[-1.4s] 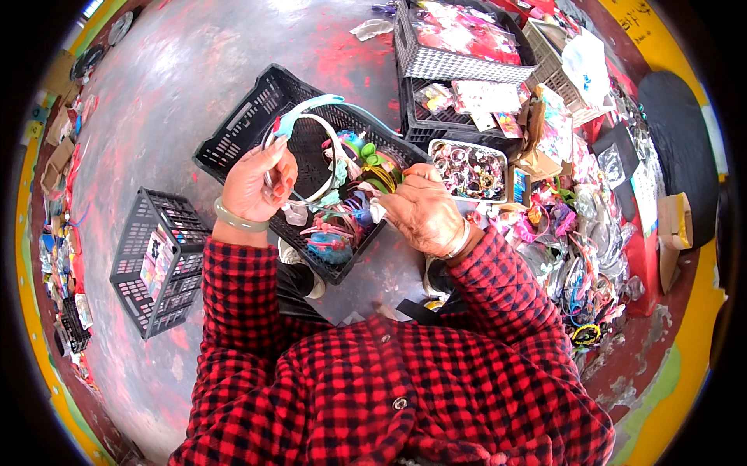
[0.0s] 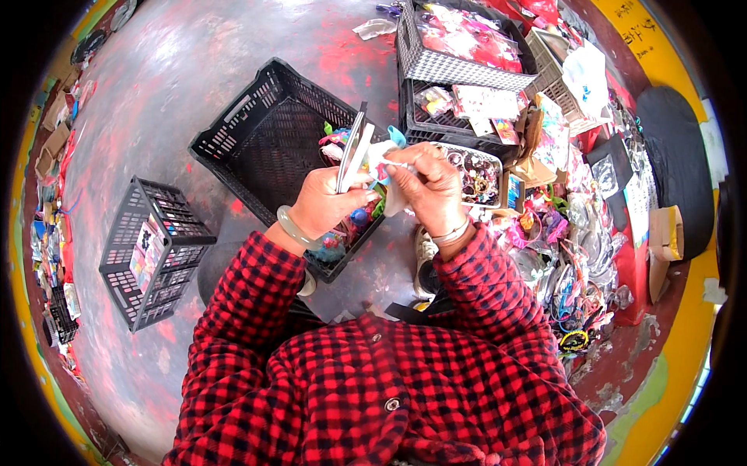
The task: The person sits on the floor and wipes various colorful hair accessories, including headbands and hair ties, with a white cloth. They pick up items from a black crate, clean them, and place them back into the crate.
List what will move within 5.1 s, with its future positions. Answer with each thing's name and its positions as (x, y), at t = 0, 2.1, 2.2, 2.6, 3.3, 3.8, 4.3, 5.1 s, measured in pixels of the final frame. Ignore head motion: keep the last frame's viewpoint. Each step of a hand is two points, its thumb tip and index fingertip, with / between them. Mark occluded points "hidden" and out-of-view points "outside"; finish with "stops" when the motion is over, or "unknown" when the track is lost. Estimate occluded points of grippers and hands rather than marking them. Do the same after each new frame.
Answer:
bunch of pale headbands with bows: (356, 154) (324, 151) (326, 152) (269, 161) (204, 169) (221, 160) (224, 161) (229, 159)
light blue headband: (394, 137) (358, 129) (358, 129) (315, 128) (241, 144) (278, 121) (280, 120) (284, 117)
left hand: (369, 198)/(373, 182) (344, 159)/(350, 152) (346, 160)/(352, 154) (271, 137)/(277, 134) (200, 147)/(214, 138) (216, 144)/(230, 139) (220, 146)/(233, 141) (229, 145)/(243, 142)
right hand: (393, 172)/(391, 160) (362, 194)/(366, 187) (362, 193)/(366, 186) (382, 158)/(388, 158) (344, 182)/(347, 179) (349, 181)/(353, 179) stops

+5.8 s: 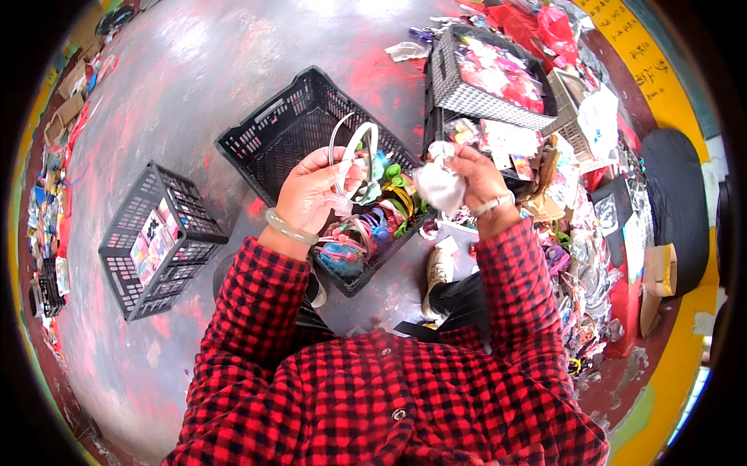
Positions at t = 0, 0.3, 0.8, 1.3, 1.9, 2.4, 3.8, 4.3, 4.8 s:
white cloth: (438, 183) (433, 203) (436, 196) (445, 179) (438, 184) (444, 169) (457, 174) (433, 176) (446, 174)
bunch of pale headbands with bows: (354, 161) (399, 158) (426, 157) (414, 155) (396, 166) (405, 154) (411, 172) (418, 165) (420, 175)
left hand: (342, 162)/(350, 153) (397, 183)/(401, 170) (409, 196)/(417, 181) (407, 180)/(411, 177) (386, 157)/(394, 157) (396, 168)/(400, 170) (411, 180)/(420, 170) (418, 187)/(423, 184) (424, 194)/(428, 189)
right hand: (446, 160)/(438, 147) (449, 175)/(437, 170) (443, 191)/(430, 175) (456, 167)/(447, 160) (452, 172)/(444, 166) (460, 166)/(457, 154) (470, 155)/(454, 152) (431, 178)/(425, 165) (455, 164)/(443, 159)

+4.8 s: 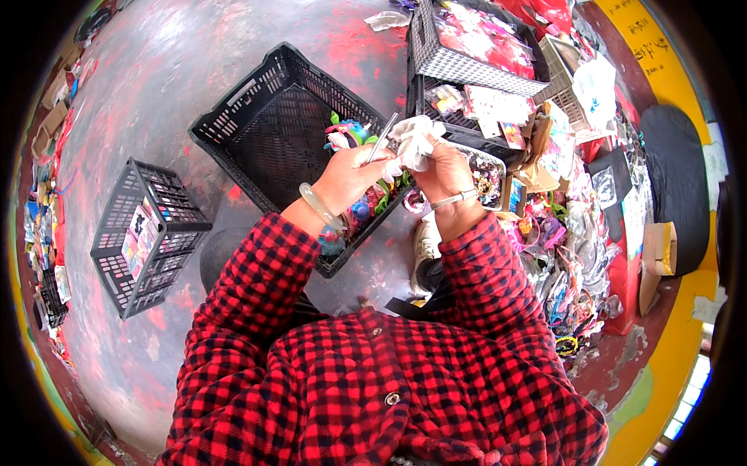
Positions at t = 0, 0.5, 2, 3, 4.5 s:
white cloth: (413, 142) (422, 131) (410, 175) (428, 184) (403, 145)
bunch of pale headbands with bows: (384, 146) (383, 146) (383, 155) (387, 164) (369, 137)
left hand: (388, 166)/(395, 160) (383, 159)/(392, 154) (372, 171)/(383, 169) (373, 178)/(379, 185) (327, 125)/(348, 129)
right hand: (423, 131)/(409, 126) (438, 127)/(420, 123) (411, 139)/(419, 155) (423, 134)/(420, 156) (421, 138)/(400, 115)

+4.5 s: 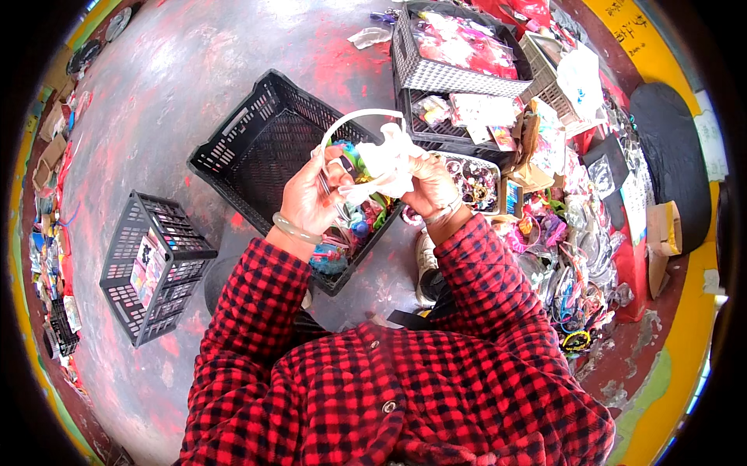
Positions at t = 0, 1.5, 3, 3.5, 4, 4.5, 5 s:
white cloth: (390, 162) (413, 165) (451, 155) (394, 175) (373, 138) (394, 214) (421, 208)
bunch of pale headbands with bows: (357, 157) (318, 148) (313, 172) (347, 167) (337, 164) (349, 172) (353, 178)
left hand: (317, 149)/(338, 151) (279, 143)/(296, 143) (322, 155)/(324, 164) (376, 183)/(380, 164) (366, 184)/(370, 177) (368, 201)/(372, 195) (364, 211)/(369, 206)
right hand: (406, 154)/(385, 133) (424, 157)/(411, 146) (454, 128)/(441, 124) (391, 152)/(381, 152) (388, 165)/(387, 150) (382, 201)/(384, 193) (409, 199)/(412, 198)

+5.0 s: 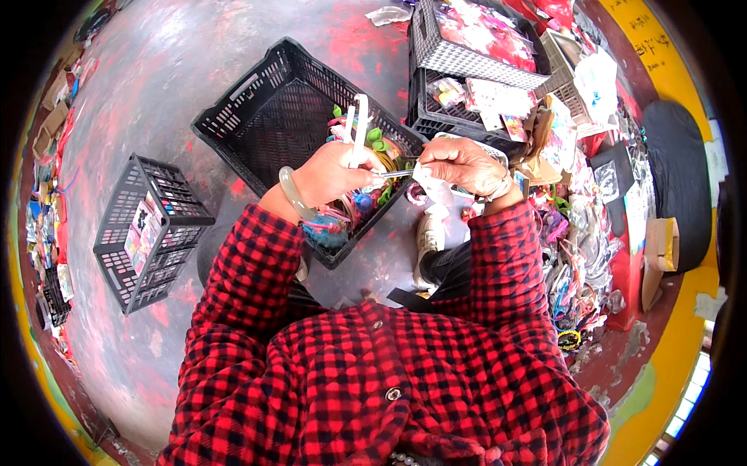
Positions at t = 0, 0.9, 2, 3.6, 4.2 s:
white cloth: (433, 184) (446, 184) (459, 182) (423, 199) hidden
bunch of pale headbands with bows: (365, 147) (358, 146) (349, 139) (375, 160) (381, 149)
left hand: (374, 182)/(380, 177) (363, 179)/(370, 175) (356, 148)/(368, 140) (375, 176)/(377, 177) (375, 171)/(378, 174)
right hand: (422, 173)/(425, 173) (435, 169)/(435, 173) (442, 157)/(446, 168) (401, 170)/(414, 178) (402, 143)/(413, 160)

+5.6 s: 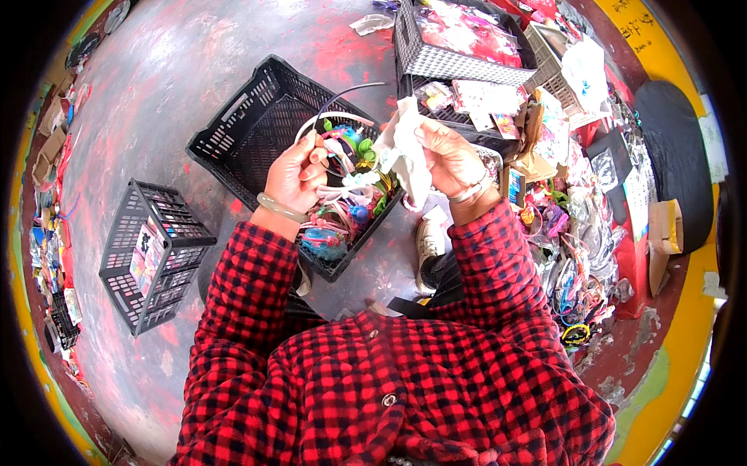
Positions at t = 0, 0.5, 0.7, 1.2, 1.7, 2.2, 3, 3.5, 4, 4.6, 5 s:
white cloth: (404, 151) (409, 148) (412, 146) (403, 150) (435, 137) (454, 114) (380, 192) (411, 160) (398, 186) (385, 215) (385, 216)
bunch of pale headbands with bows: (338, 151) (353, 153) (364, 161) (352, 155) (360, 154) (338, 146) (359, 149) (318, 156) (341, 183) (338, 185) (345, 191)
left hand: (307, 135)/(318, 139) (315, 133)/(334, 140) (336, 145)/(348, 156) (322, 137)/(333, 144) (330, 135)/(338, 149) (331, 139)/(345, 148) (366, 180)/(375, 168) (295, 129)/(309, 138) (324, 141)/(338, 145) (317, 138)/(341, 147) (342, 146)/(359, 150)
right hand: (419, 131)/(396, 113) (412, 126)/(401, 123) (414, 124)/(401, 130) (409, 131)/(400, 123) (450, 111)/(438, 114) (477, 102)/(465, 92) (374, 154)/(372, 150) (416, 130)/(411, 120) (359, 180)/(358, 175) (353, 194)/(347, 192) (348, 190)/(344, 193)

